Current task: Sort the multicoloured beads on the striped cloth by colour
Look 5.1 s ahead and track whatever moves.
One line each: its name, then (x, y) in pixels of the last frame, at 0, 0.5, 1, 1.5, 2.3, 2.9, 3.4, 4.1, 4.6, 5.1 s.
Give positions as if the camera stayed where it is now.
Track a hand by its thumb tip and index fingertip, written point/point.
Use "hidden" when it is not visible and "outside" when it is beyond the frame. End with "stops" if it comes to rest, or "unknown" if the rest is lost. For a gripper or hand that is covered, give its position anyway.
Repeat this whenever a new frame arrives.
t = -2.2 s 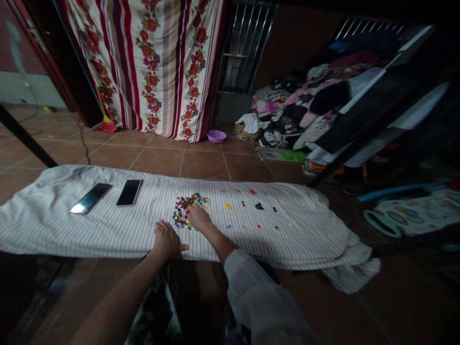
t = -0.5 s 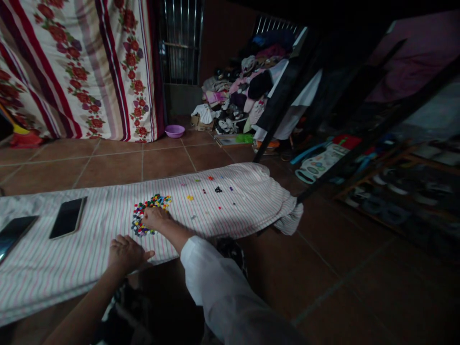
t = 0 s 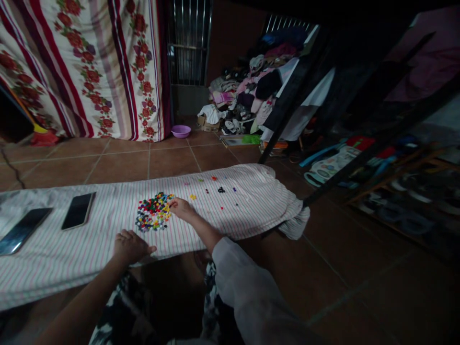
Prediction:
black bead: (170, 205) (206, 195) (226, 190) (224, 189) hidden hidden hidden hidden hidden hidden
left hand: (151, 247)/(134, 237) (153, 248)/(137, 244) (154, 248)/(137, 245) (153, 248)/(136, 246) (155, 249)/(133, 233) unknown
right hand: (171, 210)/(169, 207) (210, 198)/(205, 195) (230, 193)/(224, 188) (225, 193)/(221, 186) (183, 204)/(178, 203) (169, 215)/(164, 216) (168, 226)/(163, 226) (168, 221)/(164, 220) (164, 228)/(162, 225) (164, 228)/(161, 225)

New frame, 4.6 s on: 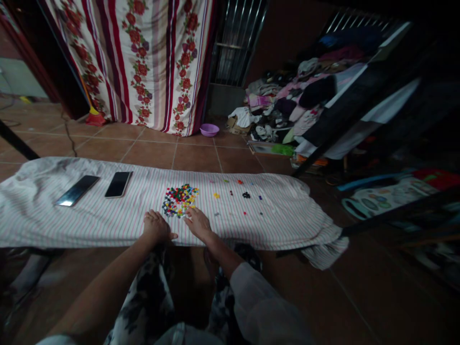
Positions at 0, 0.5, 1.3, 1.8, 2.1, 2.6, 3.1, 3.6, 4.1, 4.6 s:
pale blue bead: hidden hidden hidden (189, 208) (208, 204) (214, 211) (214, 212) hidden hidden hidden
right hand: (186, 218)/(184, 215) (187, 218)/(184, 214) (188, 213)/(183, 207) (192, 212)/(187, 209) (210, 207)/(205, 205) (218, 214)/(212, 212) (218, 215)/(212, 212) (212, 211)/(207, 209) (190, 210)/(185, 210) (189, 208)/(183, 207)

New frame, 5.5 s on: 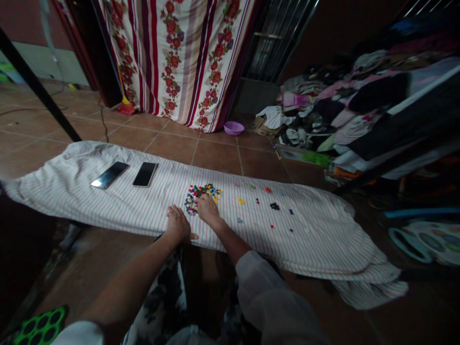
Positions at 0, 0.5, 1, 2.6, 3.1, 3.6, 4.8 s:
grey bead: hidden hidden hidden (282, 222) (290, 229) (284, 230) hidden
right hand: (198, 204)/(192, 204) (185, 205)/(184, 205) (188, 201)/(185, 199) (286, 228)/(280, 221) (294, 234)/(286, 227) (286, 235)/(278, 228) (293, 230)/(288, 224)

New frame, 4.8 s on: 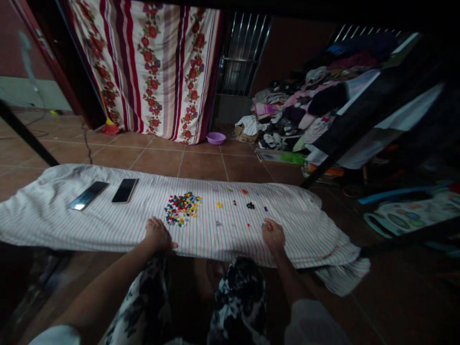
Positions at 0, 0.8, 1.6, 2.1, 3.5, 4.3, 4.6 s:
right hand: (267, 225)/(263, 220) (175, 222)/(165, 220) (168, 218)/(167, 220) (168, 214)/(167, 217) (265, 223)/(261, 220) (266, 229)/(263, 222) (264, 228)/(259, 225)

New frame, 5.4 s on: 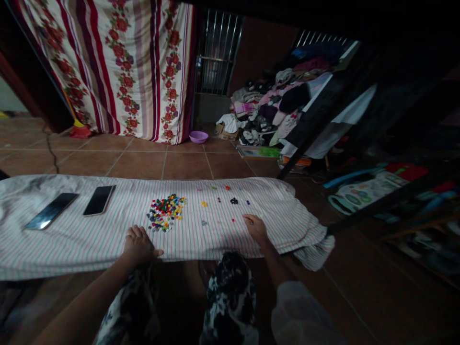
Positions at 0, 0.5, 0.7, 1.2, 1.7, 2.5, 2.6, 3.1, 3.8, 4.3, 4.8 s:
grey bead: hidden hidden hidden hidden hidden hidden hidden hidden (216, 216) (247, 223) (247, 223)
right hand: (246, 221)/(241, 219) (251, 223)/(245, 215) (249, 218)/(245, 209) (179, 224)/(173, 220) (152, 226)/(151, 224) (153, 222)/(152, 220) (154, 222)/(153, 219) (161, 220)/(161, 217) (216, 218)/(216, 217) (248, 225)/(247, 224) (250, 226)/(248, 224)

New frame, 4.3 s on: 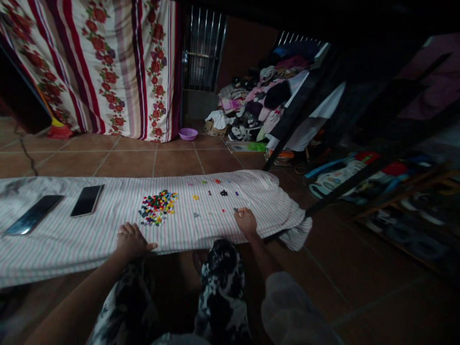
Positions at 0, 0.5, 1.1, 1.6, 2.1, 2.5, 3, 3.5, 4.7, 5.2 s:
right hand: (238, 213)/(237, 213) (239, 215)/(237, 212) (236, 212)/(233, 207) (235, 212)/(232, 210) (236, 213)/(231, 208) (237, 213)/(231, 208) (236, 212)/(229, 208) (236, 211)/(231, 210) (154, 223)/(150, 224) (144, 221)/(142, 223)

